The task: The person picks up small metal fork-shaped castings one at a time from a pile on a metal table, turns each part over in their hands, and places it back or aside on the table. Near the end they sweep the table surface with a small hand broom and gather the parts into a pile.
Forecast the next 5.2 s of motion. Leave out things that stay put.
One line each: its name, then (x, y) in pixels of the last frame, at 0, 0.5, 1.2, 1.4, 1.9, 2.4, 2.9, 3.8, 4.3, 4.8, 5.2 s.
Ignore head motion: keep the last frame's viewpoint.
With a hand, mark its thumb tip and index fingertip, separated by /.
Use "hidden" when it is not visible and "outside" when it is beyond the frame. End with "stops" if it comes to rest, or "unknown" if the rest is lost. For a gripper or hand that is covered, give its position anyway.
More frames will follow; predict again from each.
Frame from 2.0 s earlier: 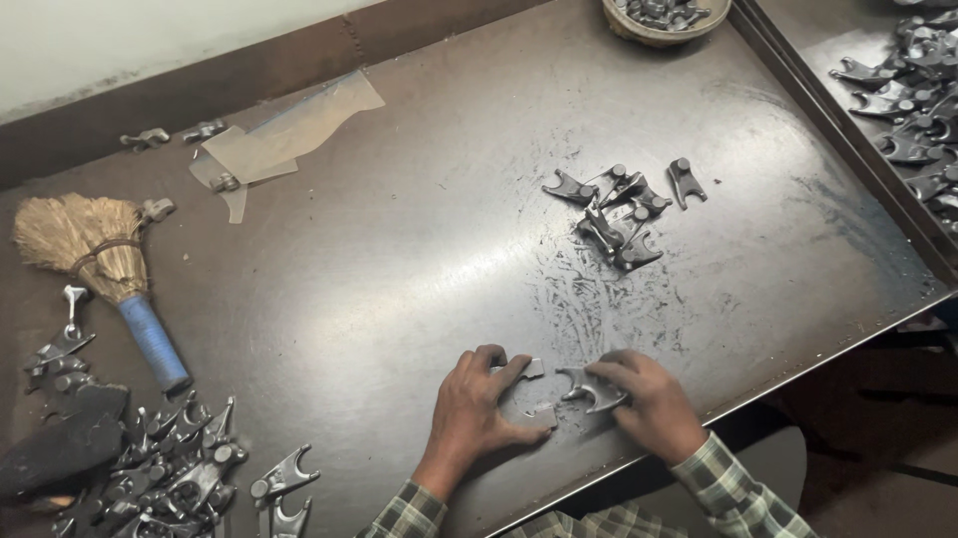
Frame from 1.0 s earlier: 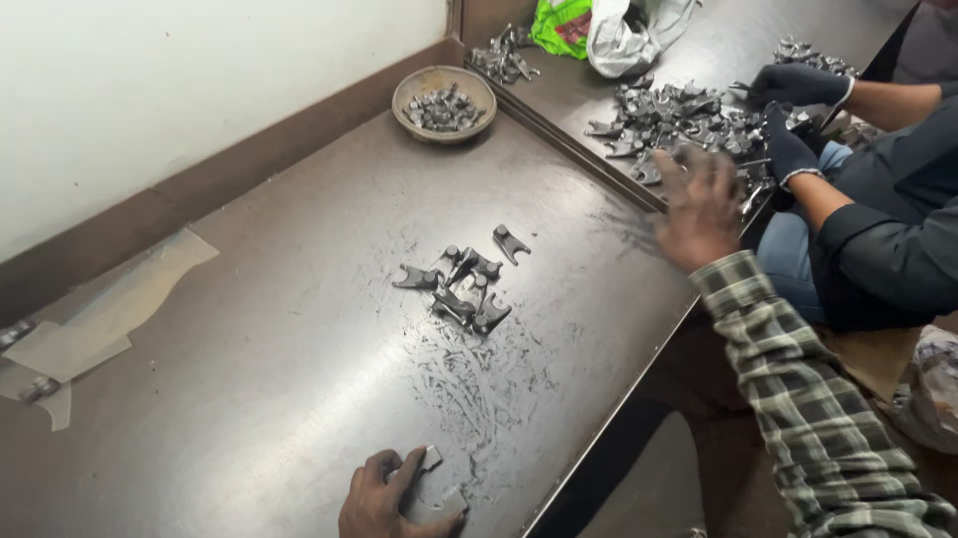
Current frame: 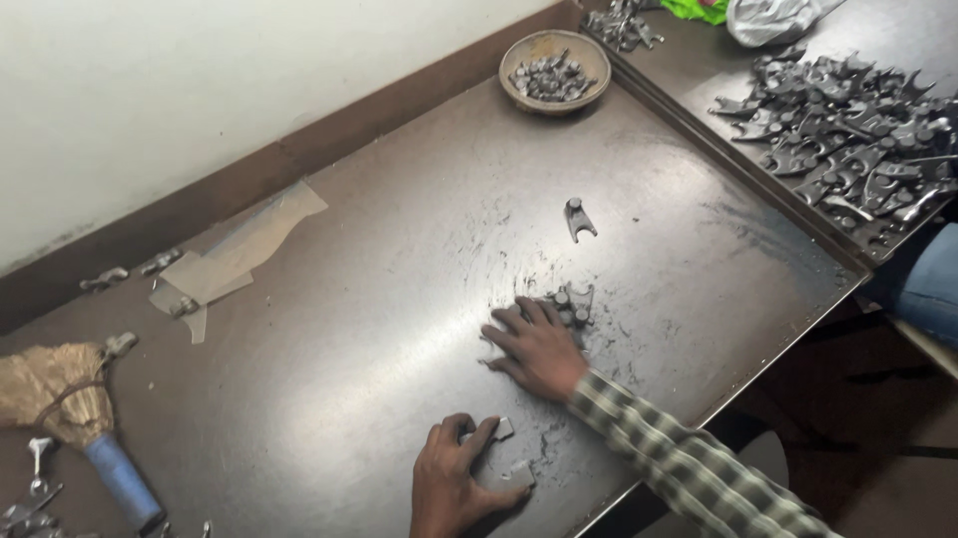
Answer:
metal fork casting: (498, 360) (538, 389) (545, 447) (544, 448) (575, 440) (586, 434) (558, 426) (545, 446) (586, 432) hidden hidden
metal fork casting: hidden hidden (617, 393) (617, 393) (617, 393) (617, 393) (617, 393) (617, 393) (617, 393) (605, 413) (553, 441)
metal fork casting: (546, 320) (555, 359) stops
right hand: (489, 366)/(484, 326) (559, 415)/(558, 377) (557, 459)/(546, 433) (558, 459)/(546, 435) (575, 457)/(566, 425) (601, 449)/(573, 427) (573, 443)/(541, 424) (552, 455)/(540, 427) (587, 443)/(573, 414) (644, 416)/(619, 385) (592, 454)/(570, 420)

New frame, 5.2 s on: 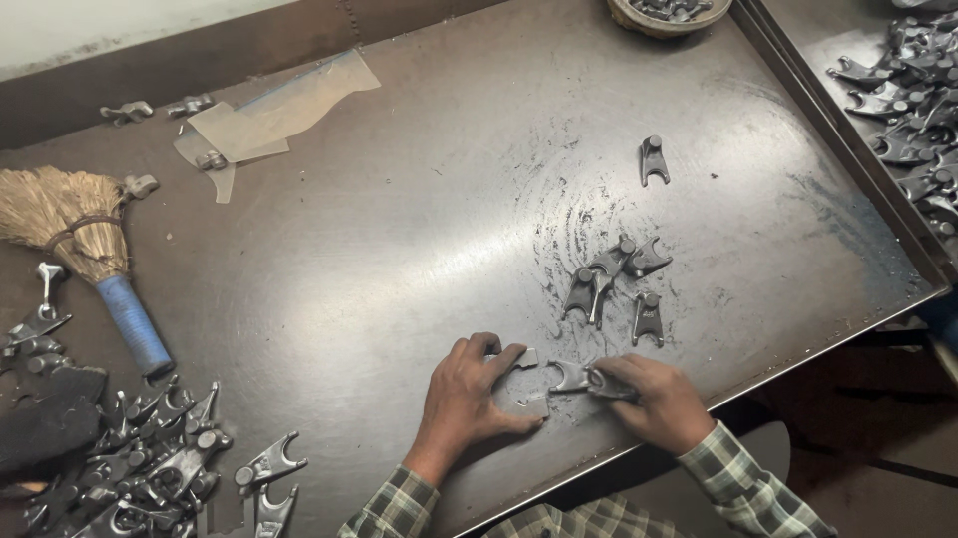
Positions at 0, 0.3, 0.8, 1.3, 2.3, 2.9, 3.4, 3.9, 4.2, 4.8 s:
metal fork casting: (578, 378) (565, 385) (563, 392) (933, 133) hidden hidden hidden hidden hidden hidden
metal fork casting: (648, 318) (648, 318) (648, 318) (648, 318) (562, 376) hidden hidden hidden hidden hidden
metal fork casting: (599, 296) (599, 296) (599, 296) (599, 296) (599, 296) (597, 293) (607, 299) (607, 372) (590, 368) (561, 378)
right hand: (613, 398)/(599, 362) (602, 403)/(583, 365) (589, 399)/(567, 366) (910, 199)/outside (577, 391)/(571, 362) (620, 319)/(605, 298) (597, 314)/(603, 274) (622, 374)/(617, 342) (605, 385)/(599, 351) (576, 388)/(565, 359)

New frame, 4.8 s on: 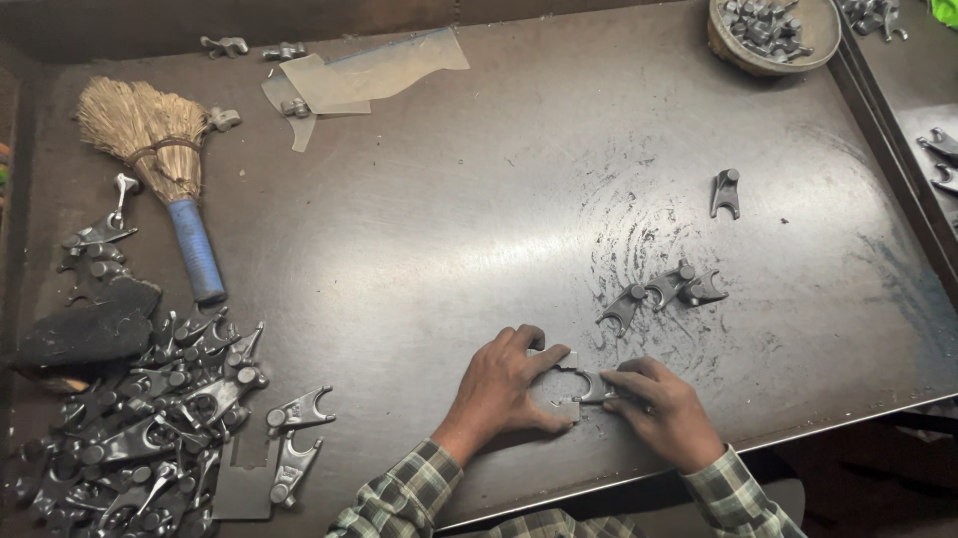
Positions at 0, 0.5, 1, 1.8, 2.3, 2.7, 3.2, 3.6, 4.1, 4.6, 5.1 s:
metal fork casting: (599, 390) (685, 359) hidden hidden hidden hidden hidden hidden hidden hidden hidden
metal fork casting: (624, 306) (624, 306) (630, 339) (597, 404) (948, 294) hidden hidden hidden hidden hidden hidden
metal fork casting: (702, 290) (702, 290) (702, 290) (702, 290) (702, 290) (703, 328) (626, 388) (592, 391) (682, 361) hidden hidden
metal fork casting: (671, 282) (671, 282) (671, 282) (671, 282) (671, 282) (671, 282) (671, 282) (671, 282) (671, 282) (666, 288) (600, 386)
right hand: (608, 404)/(603, 372) (663, 372)/(668, 341) (647, 353)/(638, 322) (634, 419)/(615, 383) (910, 289)/(938, 271) (683, 323)/(697, 307) (626, 404)/(631, 375) (594, 406)/(592, 380) (703, 390)/(685, 337) (672, 299)/(677, 277) (611, 402)/(614, 374)

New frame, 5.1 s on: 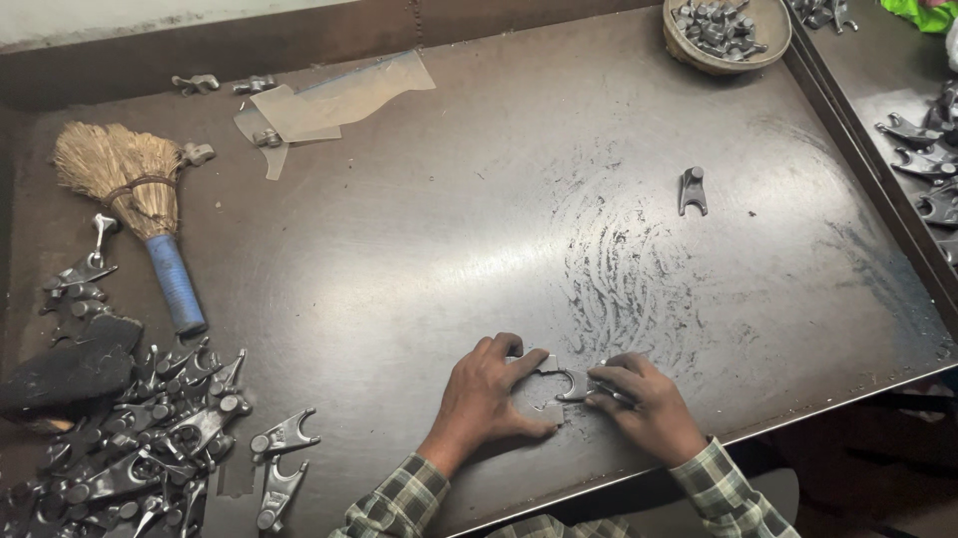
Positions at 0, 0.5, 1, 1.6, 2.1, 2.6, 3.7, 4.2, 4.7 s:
straw hand broom with blue handle: (151, 221) (151, 221) (151, 221) (151, 221) (151, 221) (151, 221) (151, 221) (152, 214) (510, 329)
notched metal gauge plate: (533, 389) (532, 388) (536, 380) (540, 379) (540, 391) (534, 391) (457, 408) (386, 429) (386, 429)
metal fork casting: (581, 387) (578, 389) (716, 250) hidden hidden hidden hidden hidden hidden
metal fork casting: (692, 191) (692, 191) (692, 191) (687, 247) (592, 388) (573, 388) hidden hidden hidden
left hand: (550, 429)/(541, 355) (548, 426)/(539, 353) (549, 422)/(541, 350) (555, 419)/(546, 348) (556, 429)/(546, 355) (552, 429)/(544, 355) (471, 443)/(449, 365) (219, 274)/(142, 212) (497, 451)/(476, 364)
right hand: (594, 402)/(595, 374) (588, 403)/(585, 374) (695, 258)/(701, 236) (703, 268)/(708, 242) (621, 406)/(613, 372) (622, 415)/(594, 373) (656, 411)/(683, 361) (644, 385)/(675, 344) (543, 439)/(623, 377)

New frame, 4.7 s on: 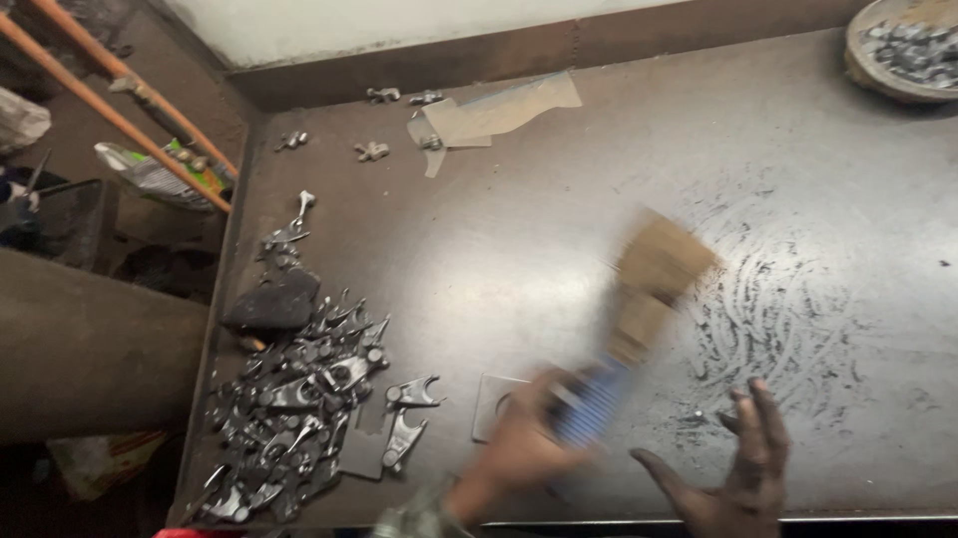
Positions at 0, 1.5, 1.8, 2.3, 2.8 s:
straw hand broom with blue handle: (632, 336) (716, 450) (710, 461) (627, 485) (653, 403)
notched metal gauge plate: (495, 407) (487, 428) (464, 448) hidden hidden
left hand: (606, 449)/(594, 363) (453, 439)/(511, 410) (447, 419)/(491, 396) (476, 414)/(501, 392) (478, 403)/(494, 379)
right hand: (653, 452)/(756, 404) (699, 456)/(706, 415) (711, 467)/(725, 431) (661, 473)/(662, 441) (663, 403)/(663, 377)

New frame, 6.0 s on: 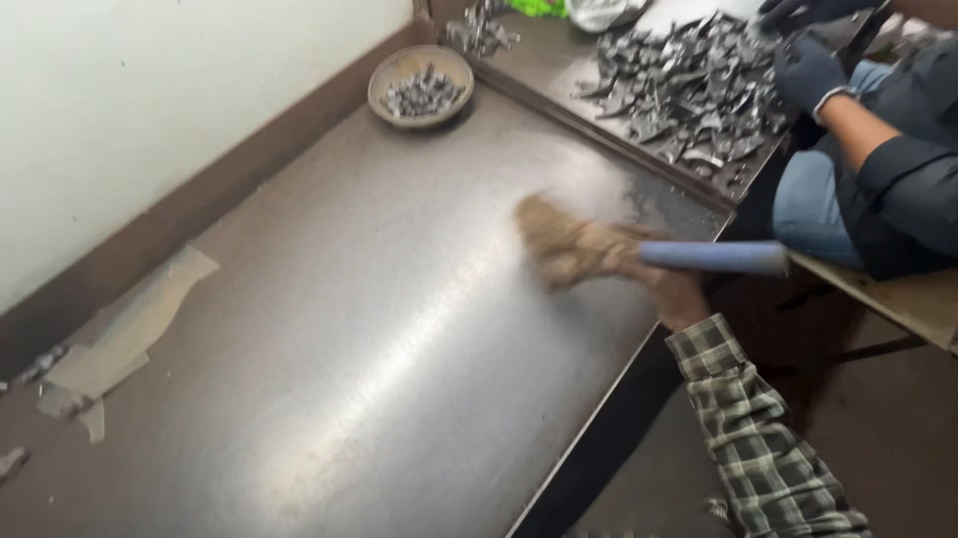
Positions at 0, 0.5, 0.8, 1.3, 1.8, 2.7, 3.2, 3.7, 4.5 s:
straw hand broom with blue handle: (621, 251) (544, 358) (690, 214) (553, 330) (215, 349) (124, 420) stops
notched metal gauge plate: hidden hidden hidden outside outside (403, 518) (406, 482) (518, 172) hidden
right hand: (605, 256)/(607, 227) (572, 377)/(532, 351) (688, 242)/(658, 205) (563, 350)/(543, 327) (294, 402)/(281, 344) outside/(410, 525) (409, 477)/(422, 468) (523, 156)/(512, 144) (491, 348)/(486, 325)

